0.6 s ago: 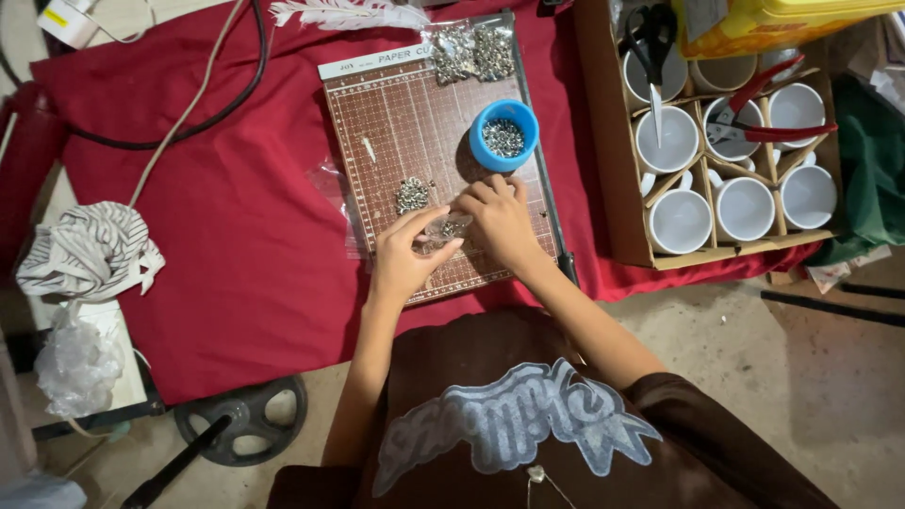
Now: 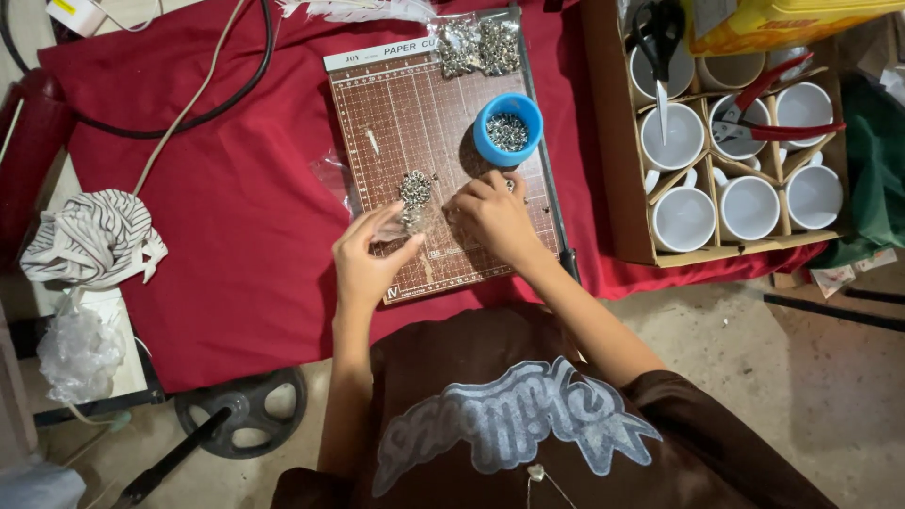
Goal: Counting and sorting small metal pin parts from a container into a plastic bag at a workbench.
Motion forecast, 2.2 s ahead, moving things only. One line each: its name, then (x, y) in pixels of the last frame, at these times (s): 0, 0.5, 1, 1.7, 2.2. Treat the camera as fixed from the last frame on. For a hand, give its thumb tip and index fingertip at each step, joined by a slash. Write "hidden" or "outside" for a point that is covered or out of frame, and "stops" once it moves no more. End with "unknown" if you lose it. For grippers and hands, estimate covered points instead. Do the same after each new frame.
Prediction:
small clear plastic bag of metal pin parts: (403, 223) (445, 220) stops
left hand: (418, 236)/(399, 201) (468, 235)/(456, 194) stops
right hand: (454, 219)/(451, 205) (472, 213)/(470, 198) (487, 208)/(486, 197) (494, 204)/(491, 186) (495, 207)/(491, 202)

